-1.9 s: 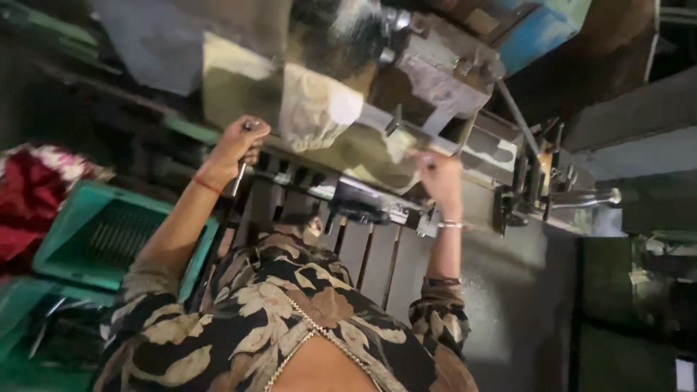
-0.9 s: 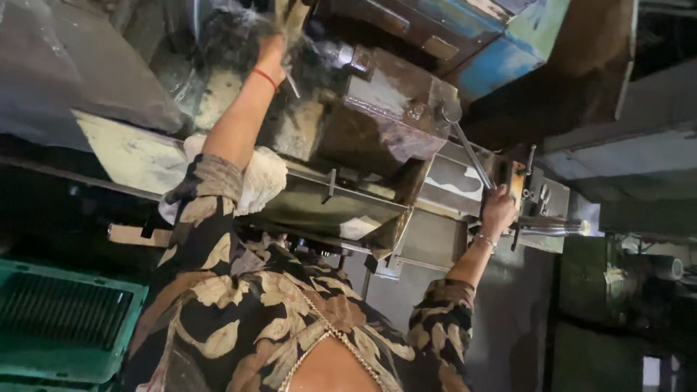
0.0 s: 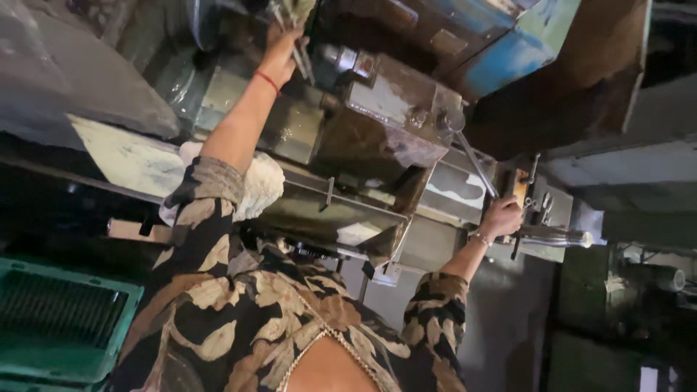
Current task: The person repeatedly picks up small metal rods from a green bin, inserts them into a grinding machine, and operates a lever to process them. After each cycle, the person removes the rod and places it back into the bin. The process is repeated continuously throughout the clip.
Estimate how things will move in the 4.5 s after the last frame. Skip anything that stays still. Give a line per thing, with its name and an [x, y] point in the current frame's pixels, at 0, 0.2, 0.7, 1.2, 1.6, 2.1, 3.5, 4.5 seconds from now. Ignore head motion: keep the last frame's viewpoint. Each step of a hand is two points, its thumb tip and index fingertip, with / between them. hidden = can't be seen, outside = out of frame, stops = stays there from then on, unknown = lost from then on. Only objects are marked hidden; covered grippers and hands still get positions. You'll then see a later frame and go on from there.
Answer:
steel rod: [303, 59] [311, 35] [291, 43] [289, 35] [290, 35] [290, 37] hidden hidden
steel rod: [290, 41] [304, 40] [283, 44] [276, 40] [281, 39] [283, 42] [67, 265] [125, 289]
ring-shaped metal drive clamp: hidden [278, 7] [264, 22] [259, 17] [257, 19] [258, 18] hidden hidden
ring-shaped metal drive clamp: [274, 9] [269, 15] [252, 24] [250, 29] [250, 28] [242, 27] [60, 268] [64, 248]
left hand: [308, 15]/[298, 1] [314, 10]/outside [289, 18]/[269, 6] [280, 10]/[256, 1] [279, 3]/outside outside [77, 245]/[67, 254] [118, 263]/[123, 269]
right hand: [518, 190]/[507, 201] [517, 192]/[508, 202] [519, 189]/[510, 200] [506, 199]/[496, 215] [501, 212]/[493, 222] [463, 252]/[451, 256] [108, 242]/[112, 259] [107, 249]/[106, 239]

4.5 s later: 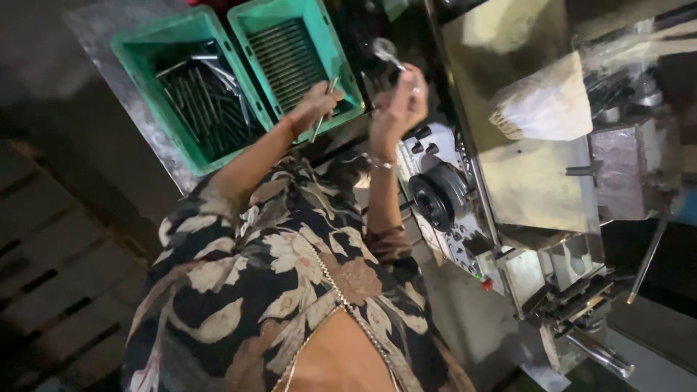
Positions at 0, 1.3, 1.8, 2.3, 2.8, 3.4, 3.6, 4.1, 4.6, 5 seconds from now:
steel rod: [323, 109] [310, 118] hidden hidden hidden hidden hidden hidden hidden hidden
steel rod: hidden [251, 130] [323, 82] [371, 136] [346, 138] [400, 140] [405, 138] [382, 160] [367, 156] [274, 126]
ring-shaped metal drive clamp: [383, 49] [394, 137] [369, 99] [374, 136] [378, 112] [402, 135] [405, 133] [411, 134] [394, 129] [275, 93]
left hand: [346, 89]/[338, 95] [248, 103]/[256, 106] [329, 83]/[330, 64] [384, 151]/[391, 127] [396, 124]/[387, 123] [427, 158]/[419, 148] [428, 156]/[422, 147] [429, 155]/[418, 147] [405, 149]/[400, 145] [273, 83]/[268, 95]
right hand: [407, 76]/[405, 69] [410, 155]/[408, 149] [394, 120]/[390, 113] [397, 136]/[386, 149] [396, 143]/[397, 140] [420, 169]/[419, 158] [420, 174]/[411, 177] [415, 188]/[438, 200] [396, 169]/[406, 187] [372, 187]/[373, 200]

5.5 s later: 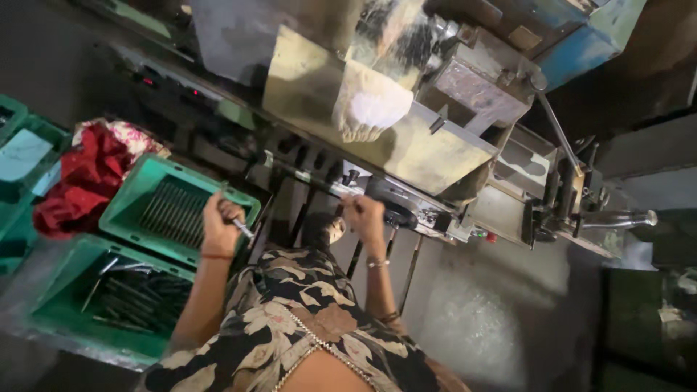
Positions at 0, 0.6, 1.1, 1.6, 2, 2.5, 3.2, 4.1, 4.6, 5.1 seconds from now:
steel rod: hidden hidden hidden hidden hidden [402, 14] [414, 13] [394, 16] [397, 13] [357, 52]
steel rod: [236, 222] [388, 79] [417, 40] [410, 42] [408, 43] [412, 38] [434, 12] [415, 4] outside [424, 8]
ring-shaped metal drive clamp: hidden hidden hidden hidden hidden outside outside [375, 9] [379, 6] [347, 47]
ring-shaped metal drive clamp: [222, 200] hidden hidden hidden hidden hidden outside outside outside hidden
left hand: [218, 187]/[216, 203] [396, 43]/[385, 50] [408, 1]/[400, 5] [404, 4]/[402, 5] [398, 10]/[401, 10] [405, 3]/outside outside outside outside unknown
right hand: [344, 195]/[350, 206] [543, 142]/[541, 160] [580, 155]/[570, 173] [582, 162]/[568, 176] [584, 164]/[571, 178] [582, 165]/[570, 181] [589, 164]/[578, 178] [581, 166]/[568, 181] [571, 171]/[568, 181] [462, 244]/[455, 246]

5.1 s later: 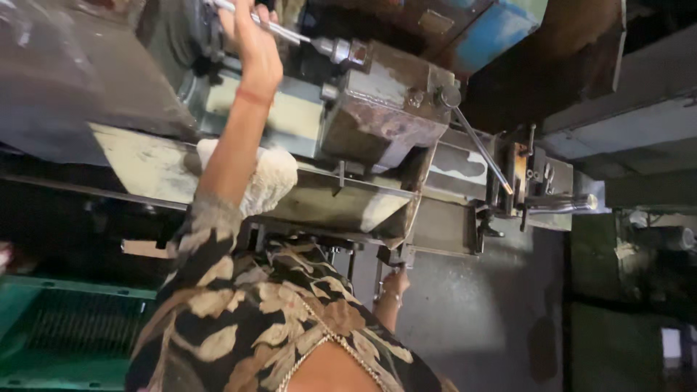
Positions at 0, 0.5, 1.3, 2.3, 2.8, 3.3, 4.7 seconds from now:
steel rod: [224, 100] [173, 174] [126, 275] [127, 292] [68, 337] [72, 320] hidden
ring-shaped metal drive clamp: [209, 97] [173, 170] [90, 283] [94, 308] [43, 321] [77, 306] [93, 308]
small flat metal gauge: [341, 175] [341, 175] [144, 277] [154, 303] [340, 159] [321, 172] [321, 172]
right hand: [411, 258]/[405, 261] [407, 201]/[407, 207] [156, 260]/[171, 255] [167, 284]/[170, 282] [334, 135]/[351, 133] [160, 270]/[160, 273] [139, 301]/[141, 291]

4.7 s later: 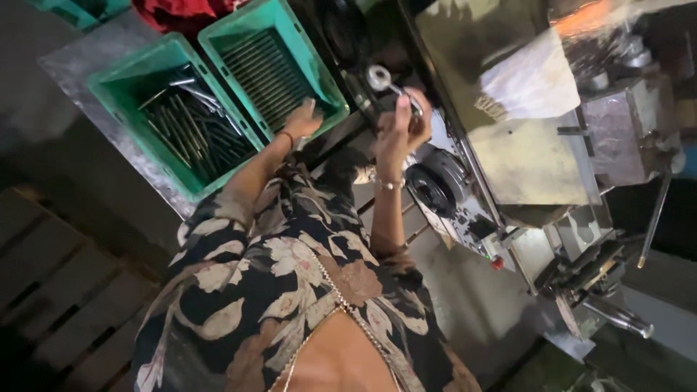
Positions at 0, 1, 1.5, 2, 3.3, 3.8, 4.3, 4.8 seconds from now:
steel rod: hidden hidden [233, 153] [400, 138] [401, 287] [389, 272] [380, 239] [405, 171]
ring-shaped metal drive clamp: [379, 77] [404, 152] [398, 162] [427, 184] [400, 279] [402, 264] [412, 226] [409, 172]
left hand: [329, 114]/[318, 106] [241, 154]/[230, 163] [250, 151]/[245, 144] [388, 158]/[403, 133] [399, 295]/[408, 284] [411, 278]/[403, 267] [421, 235]/[409, 236] [417, 187]/[411, 178]
right hand: [403, 102]/[406, 97] [428, 178]/[418, 169] [416, 186]/[408, 178] [441, 202]/[439, 195] [415, 280]/[396, 285] [418, 279]/[405, 283] [412, 241]/[422, 242] [405, 200]/[419, 192]

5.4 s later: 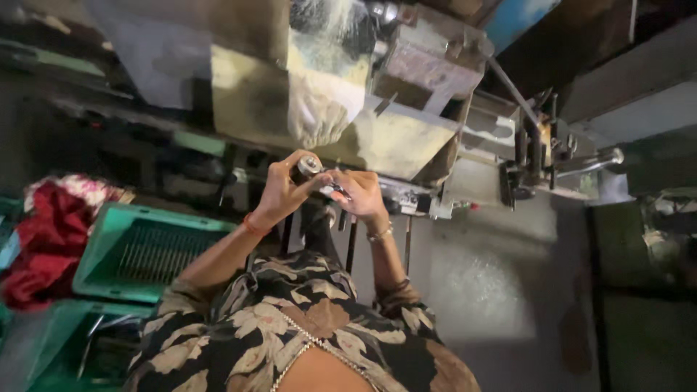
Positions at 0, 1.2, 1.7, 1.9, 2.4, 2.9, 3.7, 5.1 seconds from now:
steel rod: hidden [334, 17] [326, 12] [327, 11] [328, 13] [317, 37] [207, 216] [287, 246]
steel rod: [308, 167] [337, 40] [332, 12] [334, 11] [336, 8] outside outside hidden
ring-shaped metal drive clamp: [310, 164] hidden outside outside outside outside hidden hidden
ring-shaped metal drive clamp: hidden outside outside outside outside [316, 26] [208, 212] [288, 230]
left hand: [329, 176]/[319, 167] outside outside outside outside [338, 37]/[330, 35] [228, 205]/[219, 212] [301, 247]/[299, 247]
right hand: [326, 191]/[330, 176] [535, 112]/[535, 126] [540, 110]/[536, 123] [537, 112]/[533, 127] [554, 137]/[536, 143] [442, 213]/[434, 215] [285, 216]/[280, 220] [316, 230]/[310, 228]

